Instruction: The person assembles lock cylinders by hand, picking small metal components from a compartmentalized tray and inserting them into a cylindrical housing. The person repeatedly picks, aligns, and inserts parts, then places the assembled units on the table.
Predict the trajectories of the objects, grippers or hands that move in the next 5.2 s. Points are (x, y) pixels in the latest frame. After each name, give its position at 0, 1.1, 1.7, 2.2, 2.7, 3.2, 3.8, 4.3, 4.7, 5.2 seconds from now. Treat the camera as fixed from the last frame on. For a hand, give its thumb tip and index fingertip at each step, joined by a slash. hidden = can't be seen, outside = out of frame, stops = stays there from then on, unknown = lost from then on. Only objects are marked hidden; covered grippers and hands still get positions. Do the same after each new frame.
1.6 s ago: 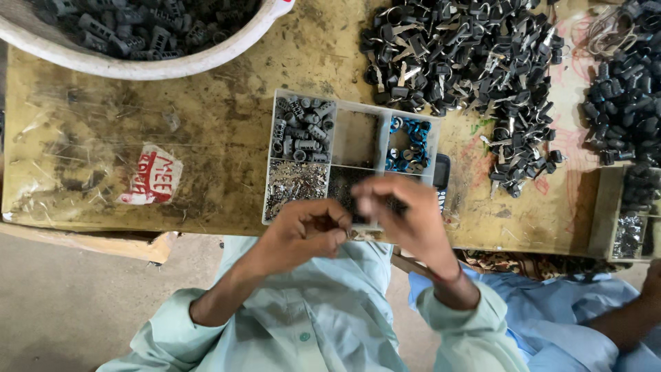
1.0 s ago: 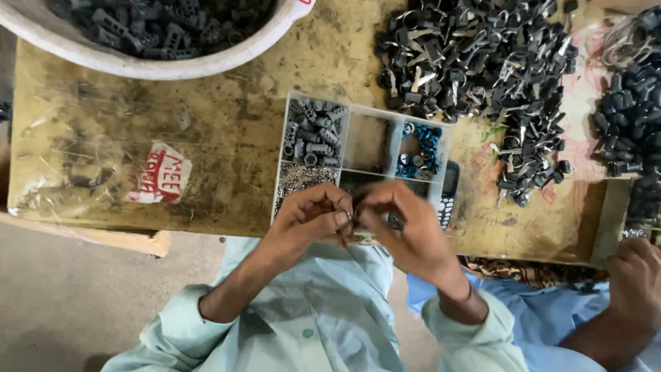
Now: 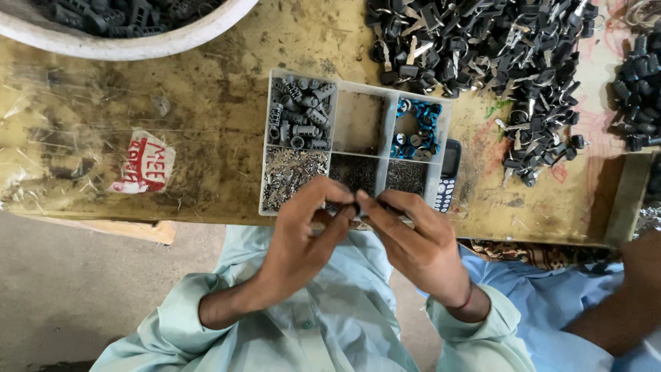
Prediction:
grey lock cylinder with blue cap: (355, 210) (373, 215) (366, 218) (343, 192) (349, 199) (350, 211) (367, 237) (405, 211) (434, 191) (468, 167)
black-headed key with ring: hidden hidden hidden hidden (570, 115) (512, 184) (386, 243) (417, 222) (439, 208) (462, 193)
left hand: (350, 210)/(346, 203) (351, 238)/(361, 226) (355, 235)/(365, 216) (346, 199)/(349, 181) (353, 208)/(356, 187) (351, 220)/(359, 202) (361, 246)/(374, 225) (365, 256)/(380, 239) (322, 204)/(325, 188) (293, 200)/(283, 194)
right hand: (375, 224)/(363, 199) (386, 216)/(388, 210) (368, 221)/(377, 209) (511, 54)/(555, 23) (561, 127)/(582, 104) (508, 189)/(512, 175) (397, 244)/(396, 221) (385, 261)/(373, 211) (484, 191)/(505, 166) (350, 205)/(352, 192)

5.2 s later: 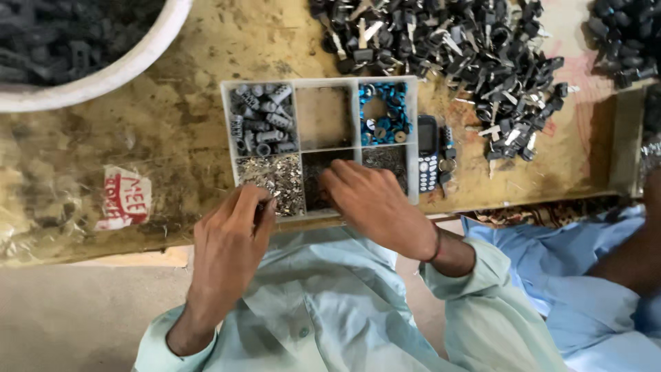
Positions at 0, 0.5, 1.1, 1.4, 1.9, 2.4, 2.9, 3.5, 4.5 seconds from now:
left hand: (275, 204)/(263, 201) (274, 203)/(280, 188) (270, 196)/(262, 194) (270, 197)/(265, 195) (268, 198)/(260, 199) (319, 210)/(312, 208) (323, 212)/(330, 197) (326, 210)/(327, 199) (336, 214)/(338, 208)
right hand: (333, 199)/(333, 185) (329, 194)/(329, 181) (335, 185)/(338, 176) (339, 189)/(342, 180) (342, 186)/(346, 179) (349, 201)/(345, 202) (352, 202)/(346, 204) (346, 208)/(352, 200) (391, 185)/(394, 178)

